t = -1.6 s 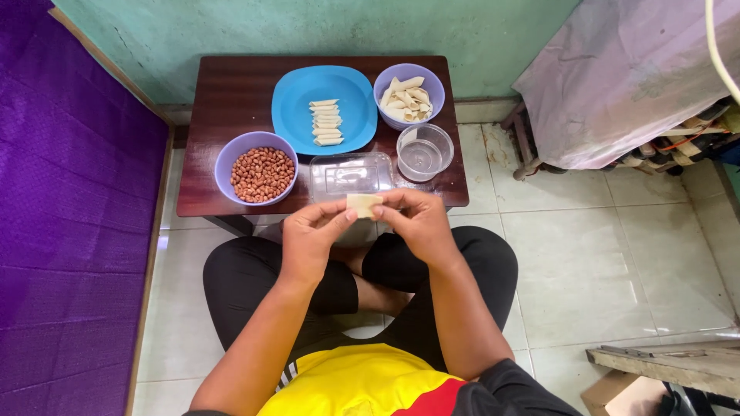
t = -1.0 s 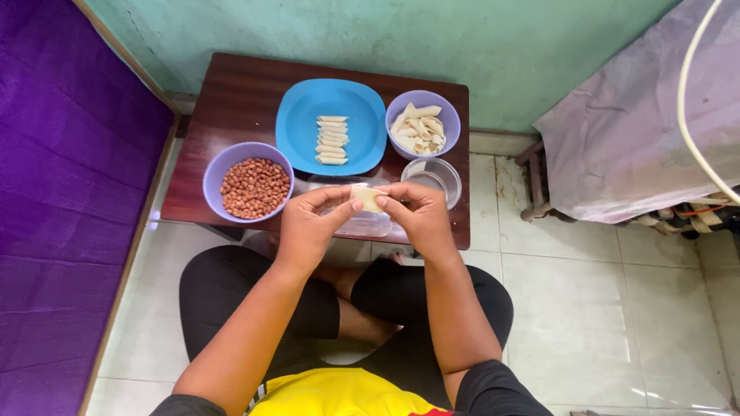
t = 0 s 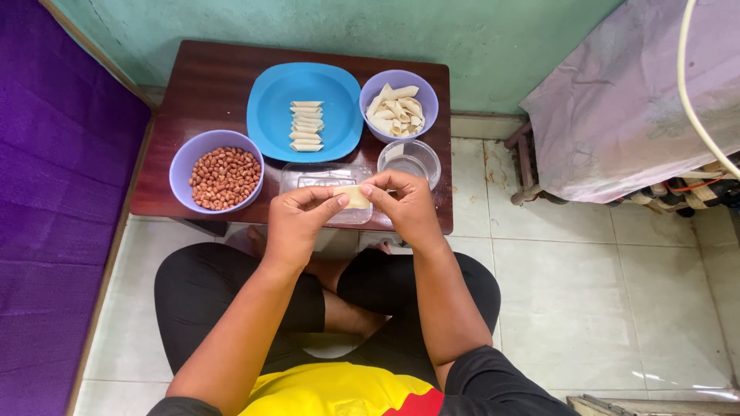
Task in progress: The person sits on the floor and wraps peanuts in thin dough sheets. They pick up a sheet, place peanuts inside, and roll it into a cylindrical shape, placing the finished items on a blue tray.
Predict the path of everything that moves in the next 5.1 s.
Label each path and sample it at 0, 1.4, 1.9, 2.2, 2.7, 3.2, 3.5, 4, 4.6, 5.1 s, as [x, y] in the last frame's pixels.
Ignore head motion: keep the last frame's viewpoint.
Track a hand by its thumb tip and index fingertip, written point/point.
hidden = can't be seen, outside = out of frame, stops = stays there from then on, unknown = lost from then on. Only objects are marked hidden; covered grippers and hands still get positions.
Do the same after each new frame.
right hand: [364, 189]/[362, 186] [359, 198]/[365, 204] [357, 201]/[367, 212] [357, 200]/[367, 211] [361, 197]/[369, 210] [363, 195]/[368, 204] [368, 189]/[366, 194] [367, 187]/[362, 190] [362, 200]/[363, 185] [360, 208]/[361, 185]

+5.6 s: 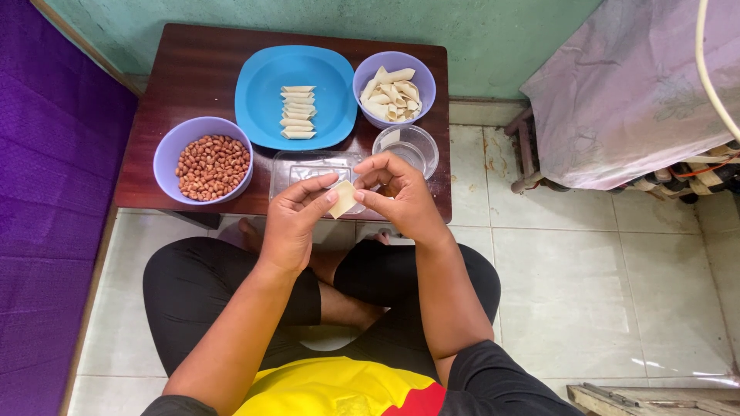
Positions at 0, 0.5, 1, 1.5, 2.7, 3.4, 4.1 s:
small square dough sheet: [342, 199] [346, 205] [351, 209] [350, 210] [339, 200] [349, 176] [333, 175]
left hand: [337, 195]/[331, 175] [341, 201]/[332, 176] [351, 207]/[341, 177] [349, 206]/[339, 177] [339, 198]/[326, 170] [336, 181]/[341, 174] [325, 180]/[320, 183]
right hand: [355, 196]/[356, 168] [354, 195]/[355, 166] [355, 194]/[356, 178] [353, 195]/[354, 180] [347, 204]/[343, 172] [361, 180]/[366, 156] [327, 179]/[333, 192]

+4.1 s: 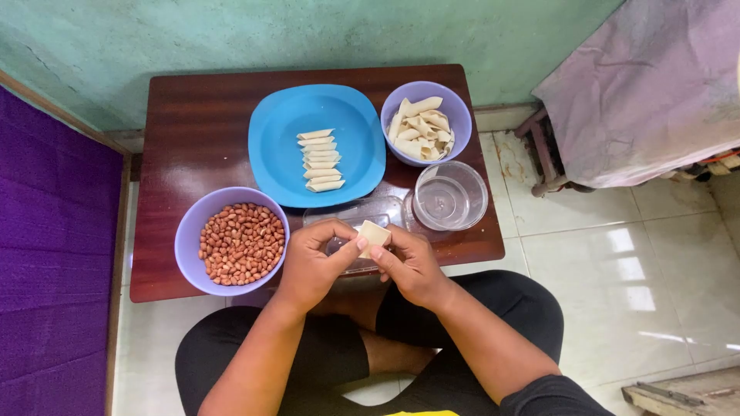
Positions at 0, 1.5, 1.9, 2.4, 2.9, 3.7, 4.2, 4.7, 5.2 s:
right hand: [369, 246]/[375, 256] [384, 234]/[385, 251] [386, 233]/[383, 247] [384, 233]/[382, 247] [385, 233]/[382, 246] [383, 235]/[379, 244] [375, 243]/[378, 247] [374, 245]/[379, 250] [368, 248]/[376, 256]

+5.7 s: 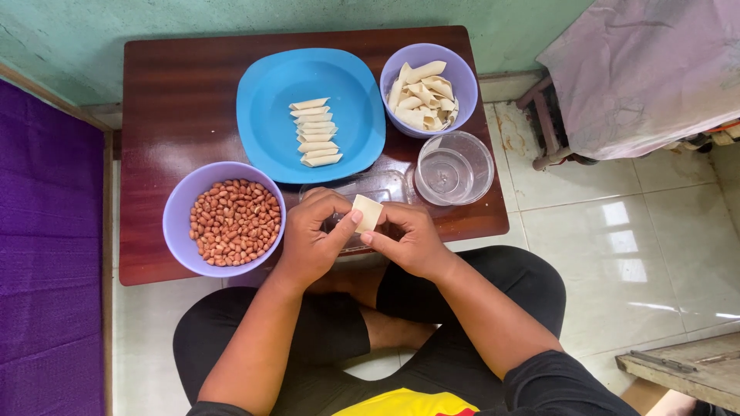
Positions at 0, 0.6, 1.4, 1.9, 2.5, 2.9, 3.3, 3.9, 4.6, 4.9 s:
left hand: [360, 211]/[355, 224] [364, 215]/[354, 221] [366, 213]/[350, 230] [366, 215]/[353, 241] [356, 211]/[357, 230] [353, 208]/[355, 228] [370, 220]/[363, 233] [366, 216]/[362, 233] [365, 215]/[361, 229] [360, 212]/[357, 226]
right hand: [361, 235]/[378, 241] [359, 234]/[376, 243] [362, 233]/[371, 239] [385, 218]/[386, 231] [375, 227]/[386, 240] [377, 222]/[384, 237] [389, 209]/[386, 222] [369, 222]/[376, 229] [376, 218]/[382, 228] [383, 209]/[383, 219]

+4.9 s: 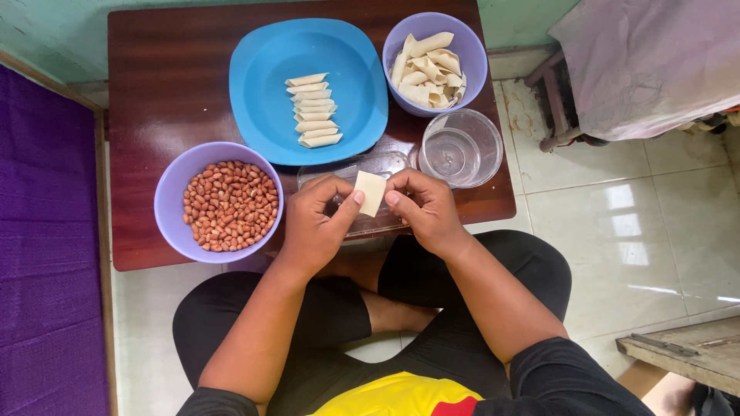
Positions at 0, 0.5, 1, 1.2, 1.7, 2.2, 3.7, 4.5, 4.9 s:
left hand: [361, 193]/[358, 207] [355, 192]/[353, 171] [362, 217]/[367, 169] [359, 216]/[363, 171] [350, 209]/[362, 170] [357, 208]/[361, 169] [359, 210]/[359, 183] [343, 202]/[359, 182] [342, 204]/[360, 181]
right hand: [386, 190]/[385, 200] [380, 196]/[381, 204] [378, 202]/[381, 203] [378, 203]/[378, 188] [377, 199]/[374, 180] [369, 201]/[372, 179] [376, 194]/[376, 186] stops

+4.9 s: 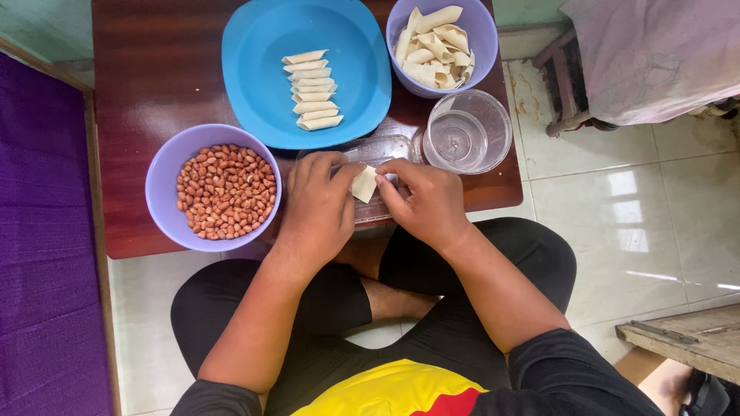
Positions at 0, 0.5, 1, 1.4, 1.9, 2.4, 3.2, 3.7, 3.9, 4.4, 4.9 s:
small square dough sheet: [363, 184] [364, 184] [369, 187] [354, 185] hidden hidden hidden hidden hidden hidden [345, 193]
reddish-brown peanut: hidden hidden hidden hidden hidden hidden hidden [231, 188] [237, 194] [278, 211] [363, 201]
left hand: [345, 193]/[364, 169] [344, 196]/[363, 156] [365, 232]/[358, 173] [253, 229]/[243, 216] [223, 198]/[220, 185] [232, 193]/[232, 181] [238, 188]/[237, 182] [234, 189]/[234, 188] [236, 192]/[237, 193] [271, 207]/[271, 206] [334, 227]/[329, 216]
right hand: [383, 179]/[377, 173] [382, 175]/[382, 159] [376, 180]/[373, 167] [343, 199]/[337, 194] [245, 175]/[239, 177] [268, 153]/[273, 160] [234, 181]/[246, 167] [235, 186]/[239, 183] [247, 191]/[241, 189] [285, 205]/[281, 205] [371, 201]/[369, 195]

